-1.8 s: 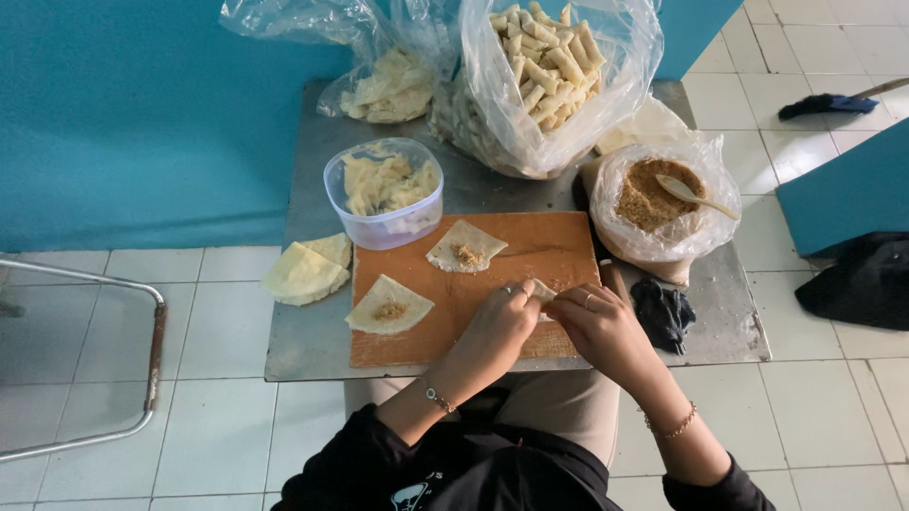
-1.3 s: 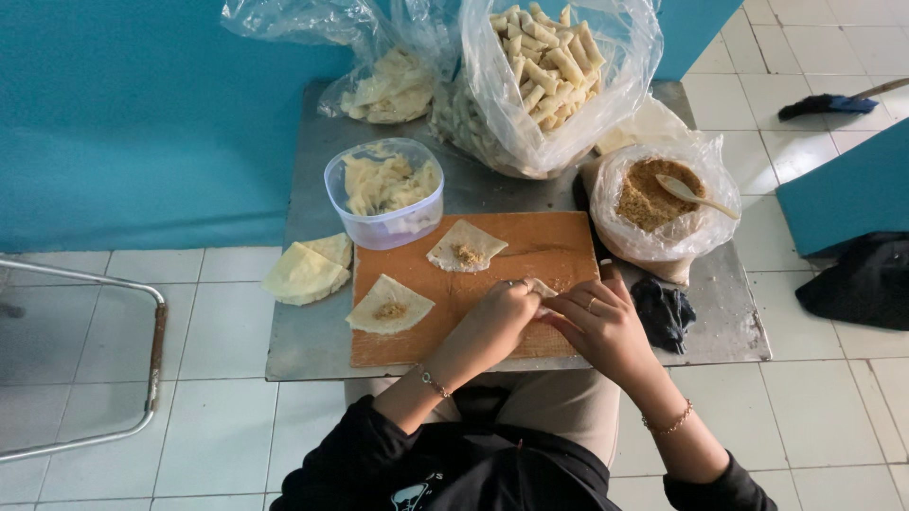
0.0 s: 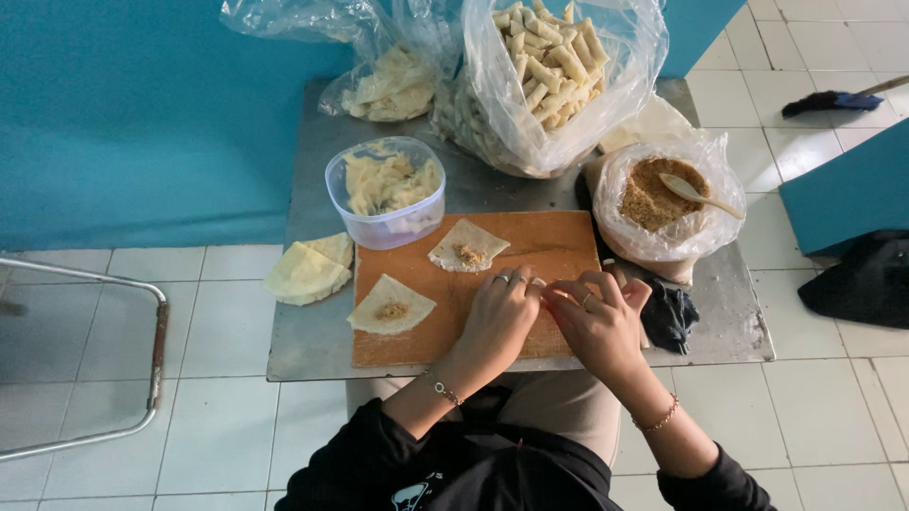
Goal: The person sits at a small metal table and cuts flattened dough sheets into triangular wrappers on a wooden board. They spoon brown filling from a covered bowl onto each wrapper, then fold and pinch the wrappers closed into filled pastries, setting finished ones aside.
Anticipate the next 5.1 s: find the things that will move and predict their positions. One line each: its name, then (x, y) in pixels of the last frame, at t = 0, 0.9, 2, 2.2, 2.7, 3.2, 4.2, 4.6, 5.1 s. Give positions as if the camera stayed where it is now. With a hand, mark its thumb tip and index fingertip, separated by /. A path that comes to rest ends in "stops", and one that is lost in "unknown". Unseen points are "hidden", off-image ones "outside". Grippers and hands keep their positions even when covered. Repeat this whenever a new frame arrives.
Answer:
filled dough wrapper: (467, 248) (467, 248) (482, 240) (486, 240) (482, 240) (479, 234) (480, 227) stops
left hand: (525, 303)/(530, 289) (500, 278)/(506, 252) (454, 240)/(457, 217) (466, 233)/(470, 214) (474, 256)/(483, 240) (470, 248)/(482, 233) (468, 248)/(477, 245) (473, 234)/(473, 235) (466, 246)/(470, 247)
right hand: (553, 309)/(547, 297) (540, 290)/(539, 271) (501, 248)/(520, 236) (499, 240)/(509, 230) (500, 265)/(494, 242) (499, 247)/(496, 234) (490, 250)/(487, 240) stops

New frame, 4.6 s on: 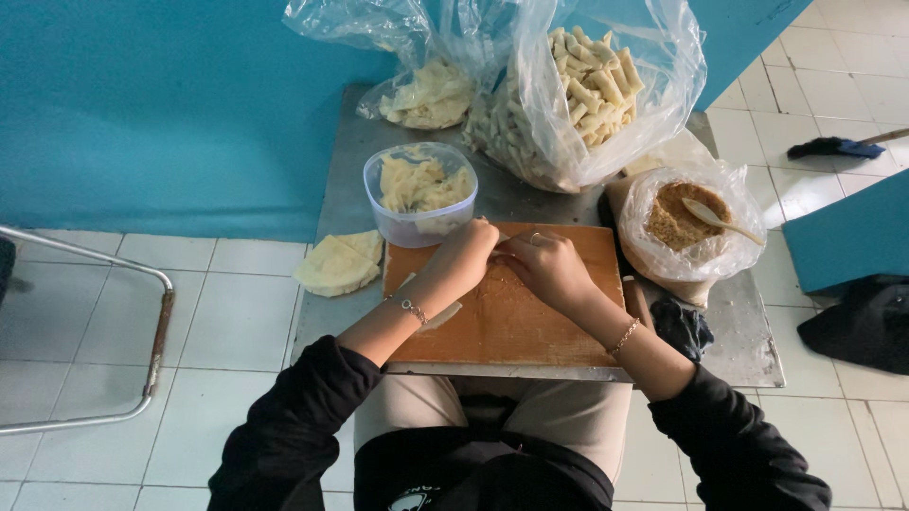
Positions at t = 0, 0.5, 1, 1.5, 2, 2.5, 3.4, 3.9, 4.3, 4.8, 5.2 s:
filled dough wrapper: (498, 241) (498, 237) (498, 235) (496, 231) (490, 227) (484, 222) hidden hidden hidden hidden hidden
left hand: (488, 245)/(487, 246) (481, 256)/(485, 257) (479, 256)/(482, 257) (478, 248)/(480, 247) (469, 244)/(470, 243) (407, 267)/(405, 257) (403, 308)/(398, 306) (435, 316)/(432, 297) (412, 324)/(434, 296) (422, 310)/(422, 297) (405, 309)/(424, 293)
right hand: (504, 262)/(502, 249) (508, 258)/(507, 252) (505, 257)/(503, 247) (502, 251)/(497, 236) (501, 248)/(490, 227) (493, 230)/(486, 211) (458, 307)/(469, 288) (449, 306)/(456, 270) (445, 306)/(446, 266) (441, 302)/(438, 266) (447, 309)/(438, 299)

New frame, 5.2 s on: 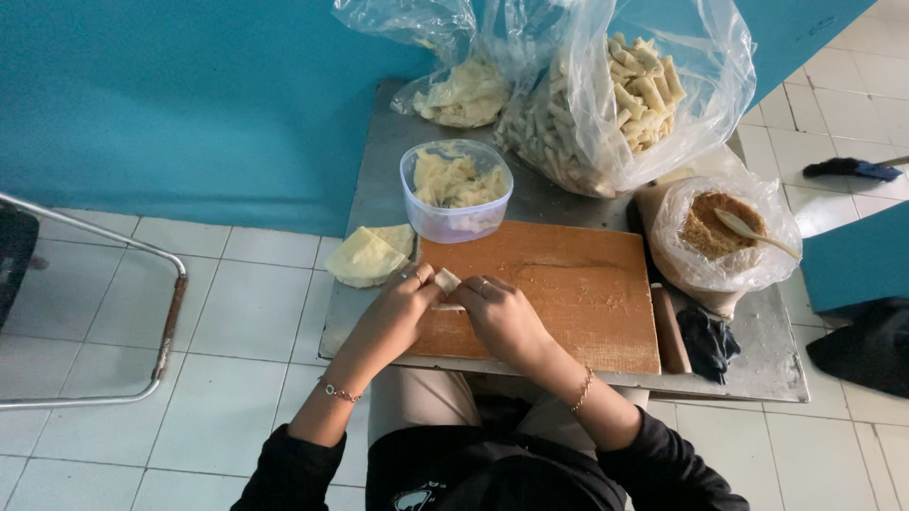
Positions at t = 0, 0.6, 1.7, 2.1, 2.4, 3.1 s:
filled dough wrapper: (447, 290) (445, 285) (441, 279) (435, 274) (435, 271) (445, 255)
left hand: (423, 306)/(443, 290) (439, 309)/(438, 295) (437, 296)/(435, 281) (421, 284)/(433, 272) (423, 279)/(429, 269) (390, 263)/(389, 238)
right hand: (465, 308)/(457, 297) (459, 308)/(454, 297) (457, 304)/(445, 281) (456, 291)/(444, 273) (458, 289)/(444, 273) (456, 260)/(438, 232)

